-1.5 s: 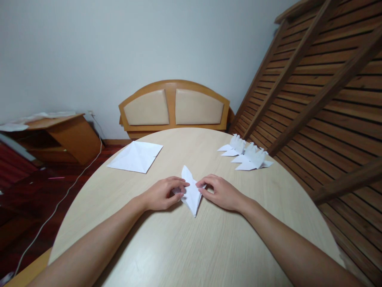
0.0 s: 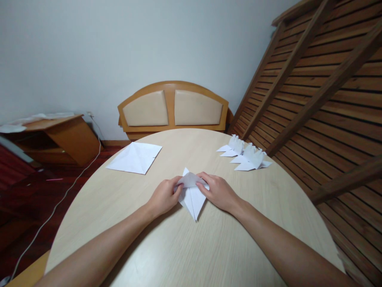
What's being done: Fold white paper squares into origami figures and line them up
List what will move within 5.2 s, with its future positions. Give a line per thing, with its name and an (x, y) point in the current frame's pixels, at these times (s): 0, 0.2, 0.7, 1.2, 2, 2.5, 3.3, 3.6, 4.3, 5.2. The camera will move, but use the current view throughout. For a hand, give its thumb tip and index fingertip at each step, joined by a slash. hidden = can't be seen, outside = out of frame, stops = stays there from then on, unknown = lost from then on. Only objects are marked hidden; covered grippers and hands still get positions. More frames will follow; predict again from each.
white folded origami paper: (193, 192) (192, 192) (195, 195) (195, 197) (189, 198) (191, 197) (190, 182) (189, 181) (191, 180) (191, 176)
left hand: (183, 186)/(187, 184) (182, 184)/(188, 178) (188, 184)/(185, 189) (190, 185)/(189, 184) (181, 181)/(178, 174) (186, 192)/(194, 181) (184, 187)/(186, 186) (181, 185)/(184, 186) (184, 189)/(192, 187) (195, 202)/(198, 183)
right hand: (198, 183)/(194, 180) (198, 183)/(194, 180) (197, 182)/(197, 182) (201, 187)/(194, 181) (186, 213)/(187, 188) (196, 200)/(189, 195) (199, 188)/(194, 188) (200, 185)/(195, 186) (197, 183)/(195, 180) (194, 200)/(188, 183)

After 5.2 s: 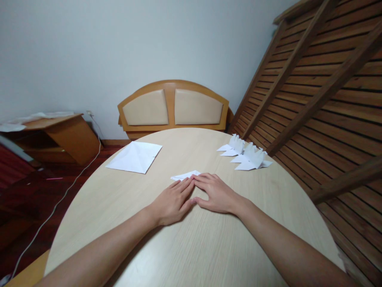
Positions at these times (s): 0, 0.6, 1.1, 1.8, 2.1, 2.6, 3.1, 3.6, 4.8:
white folded origami paper: (191, 175) (195, 180) (192, 180) (196, 182) (196, 188) (193, 188) (193, 190) (195, 191) (198, 192)
left hand: (195, 202)/(199, 183) (196, 207)/(197, 186) (193, 197)/(196, 183) (192, 199)/(195, 183) (189, 195)/(198, 189) (189, 192)/(192, 192) (188, 191)/(192, 190) (190, 193)/(192, 191) (189, 190)/(188, 196)
right hand: (195, 199)/(188, 183) (198, 184)/(193, 173) (195, 197)/(190, 179) (200, 192)/(197, 180) (195, 191)/(193, 187) (195, 191)/(192, 191) (195, 190)/(193, 191) (197, 192)/(190, 187) (197, 185)/(197, 187)

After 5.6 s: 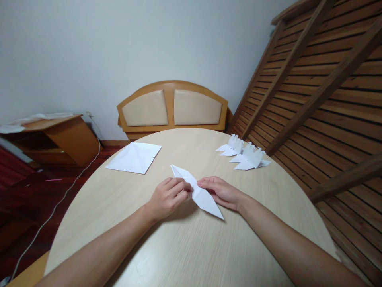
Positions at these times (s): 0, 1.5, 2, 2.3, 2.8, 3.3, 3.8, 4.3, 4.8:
white folded origami paper: (196, 191) (198, 191) (197, 191) (197, 190) (193, 189) (195, 192) (196, 206) (195, 213) (194, 213)
left hand: (189, 193)/(188, 197) (195, 183)/(190, 179) (193, 181)/(194, 187) (196, 185)/(200, 186) (191, 181)/(190, 185) (195, 187)/(193, 181) (201, 202)/(198, 201) (202, 207)/(193, 210) (200, 208)/(188, 209)
right hand: (196, 185)/(195, 189) (196, 179)/(195, 178) (194, 185)/(198, 179) (195, 184)/(198, 179) (195, 182)/(195, 177) (194, 186)/(199, 184) (198, 179)/(202, 183) (197, 184)/(195, 184) (202, 170)/(199, 184)

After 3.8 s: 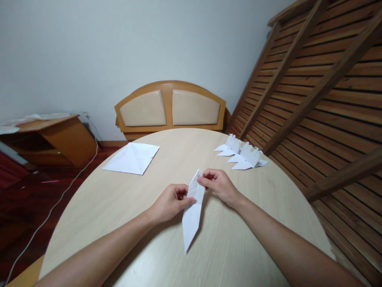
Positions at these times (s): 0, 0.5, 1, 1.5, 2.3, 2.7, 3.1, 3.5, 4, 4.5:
white folded origami paper: (194, 206) (194, 212) (192, 213) (189, 193) (192, 187) (191, 187) (191, 187) (191, 187) (191, 182) (192, 186)
left hand: (199, 202)/(196, 201) (200, 207)/(191, 210) (198, 208)/(187, 209) (191, 183)/(187, 181) (187, 187)/(190, 180) (187, 183)/(186, 186) (190, 184)/(182, 182) (187, 182)/(185, 184) (187, 183)/(190, 177) (187, 184)/(189, 183)
right hand: (196, 179)/(200, 183) (195, 184)/(193, 184) (200, 170)/(197, 184) (192, 188)/(193, 173) (196, 187)/(193, 181) (193, 186)/(196, 185) (193, 184)/(198, 180) (196, 180)/(193, 182) (194, 184)/(189, 174) (194, 182)/(189, 180)

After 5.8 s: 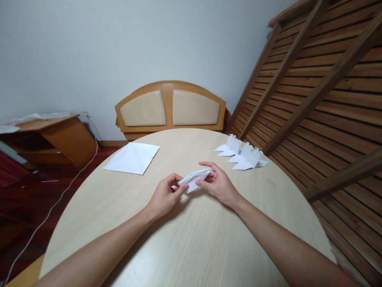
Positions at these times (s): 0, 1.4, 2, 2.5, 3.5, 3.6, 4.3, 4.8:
white folded origami paper: (193, 181) (195, 190) (191, 176) (191, 183) (190, 180) (190, 179) (190, 183) (191, 182)
left hand: (189, 184)/(186, 186) (194, 190)/(191, 200) (190, 185)/(183, 179) (185, 185)/(189, 186) (186, 185)/(187, 182) (186, 184)/(189, 181) (184, 183)/(190, 181) (189, 184)/(189, 186)
right hand: (195, 183)/(197, 165) (194, 180)/(193, 179) (193, 185)/(196, 178) (196, 186)/(191, 187) (193, 186)/(191, 178) (193, 187)/(191, 178) (194, 183)/(190, 182) (190, 184)/(193, 186)

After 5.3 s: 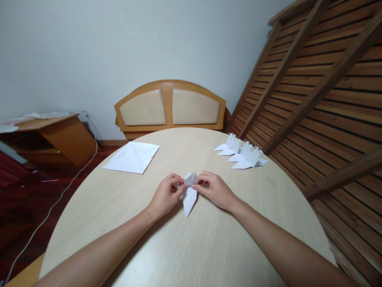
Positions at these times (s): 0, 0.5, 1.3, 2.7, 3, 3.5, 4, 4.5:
right hand: (191, 186)/(192, 188) (194, 183)/(190, 172) (198, 177)/(195, 178) (194, 181)/(193, 181) (193, 183)/(190, 183) (194, 186)/(186, 185) (193, 184)/(193, 179) (197, 183)/(192, 178)

